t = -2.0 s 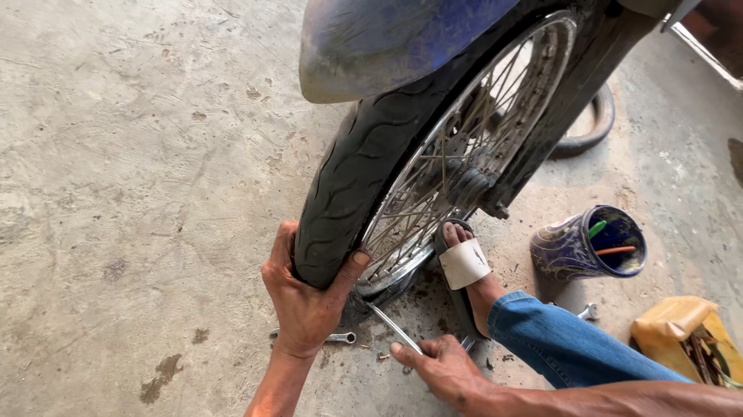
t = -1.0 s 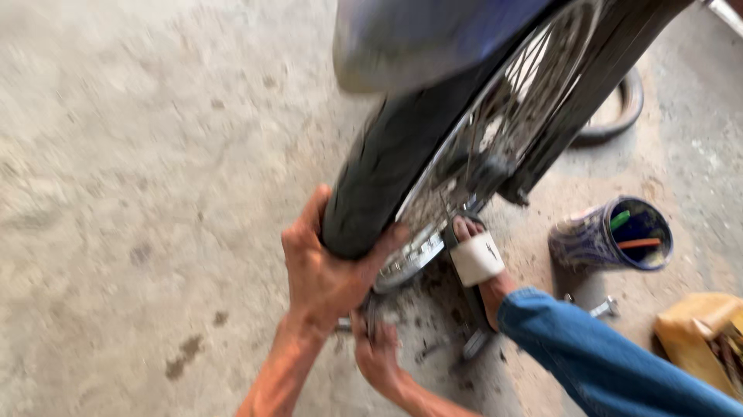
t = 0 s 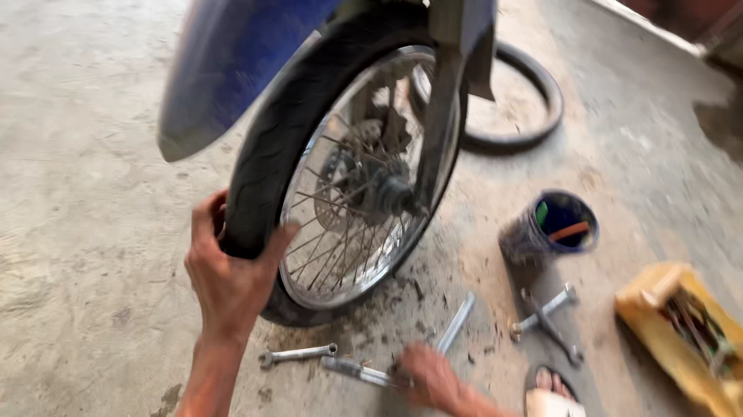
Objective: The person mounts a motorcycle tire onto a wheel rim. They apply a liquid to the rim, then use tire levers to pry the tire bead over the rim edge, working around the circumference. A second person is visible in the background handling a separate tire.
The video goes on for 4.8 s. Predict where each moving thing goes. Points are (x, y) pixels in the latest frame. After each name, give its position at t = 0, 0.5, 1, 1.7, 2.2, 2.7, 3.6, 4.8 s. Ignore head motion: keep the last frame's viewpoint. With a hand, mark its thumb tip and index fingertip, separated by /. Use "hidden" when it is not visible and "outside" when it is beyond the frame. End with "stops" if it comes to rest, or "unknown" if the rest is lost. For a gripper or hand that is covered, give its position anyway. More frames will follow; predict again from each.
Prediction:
long steel tire lever: (377, 376) (420, 291) (488, 152) (425, 102) (422, 102) (424, 102) (423, 109) (403, 128)
left hand: (285, 240)/(232, 222) (278, 260)/(233, 249) (287, 207)/(231, 180) (272, 232)/(238, 241) (274, 224)/(238, 234) (270, 225)/(235, 238) (268, 224)/(235, 241) (271, 203)/(231, 220)
right hand: (388, 358)/(392, 348) (424, 350)/(419, 329) (516, 173)/(512, 164) (432, 106)/(442, 93) (428, 106)/(437, 96) (431, 107)/(435, 97) (429, 119)/(430, 105) (423, 141)/(423, 144)

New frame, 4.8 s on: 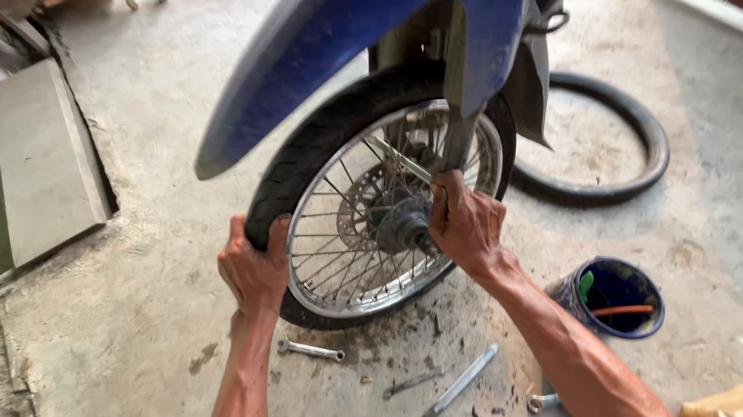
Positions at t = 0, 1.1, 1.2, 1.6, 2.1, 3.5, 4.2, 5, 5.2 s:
long steel tire lever: (420, 171) (440, 131) (438, 130) (442, 128) (445, 134) (405, 394) stops
left hand: (287, 217)/(261, 224) (273, 249)/(269, 258) (273, 251)/(270, 261) (273, 245)/(268, 253) (274, 239)/(265, 253) (340, 313)/(339, 317) (370, 332)/(367, 344) (377, 325)/(380, 297) (383, 313)/(385, 290)
right hand: (440, 186)/(442, 188) (456, 137)/(459, 131) (456, 136)/(458, 132) (459, 136)/(458, 129) (460, 139)/(458, 136) (397, 292)/(395, 290) (411, 301)/(397, 288) (388, 322)/(377, 308) (389, 322)/(380, 304)

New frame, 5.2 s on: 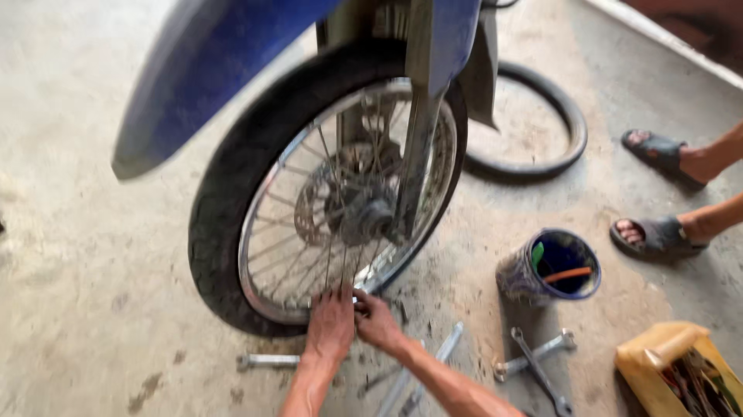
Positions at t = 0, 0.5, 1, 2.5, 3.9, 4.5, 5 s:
spoked motorcycle wheel with black tire: (334, 195) (340, 189) (332, 187) (401, 238) (337, 200) (305, 184) (311, 183)
left hand: (346, 307)/(346, 284) (344, 300)/(343, 292) (337, 303)/(338, 296) (373, 373)/(350, 351) (264, 336)/(255, 320) (257, 331)/(246, 303) (281, 309)/(268, 289)
right hand: (353, 315)/(343, 298) (398, 336)/(398, 338) (406, 347)/(411, 351) (396, 291)/(395, 290) (344, 305)/(335, 291) (293, 307)/(294, 299) (294, 298)/(302, 299)

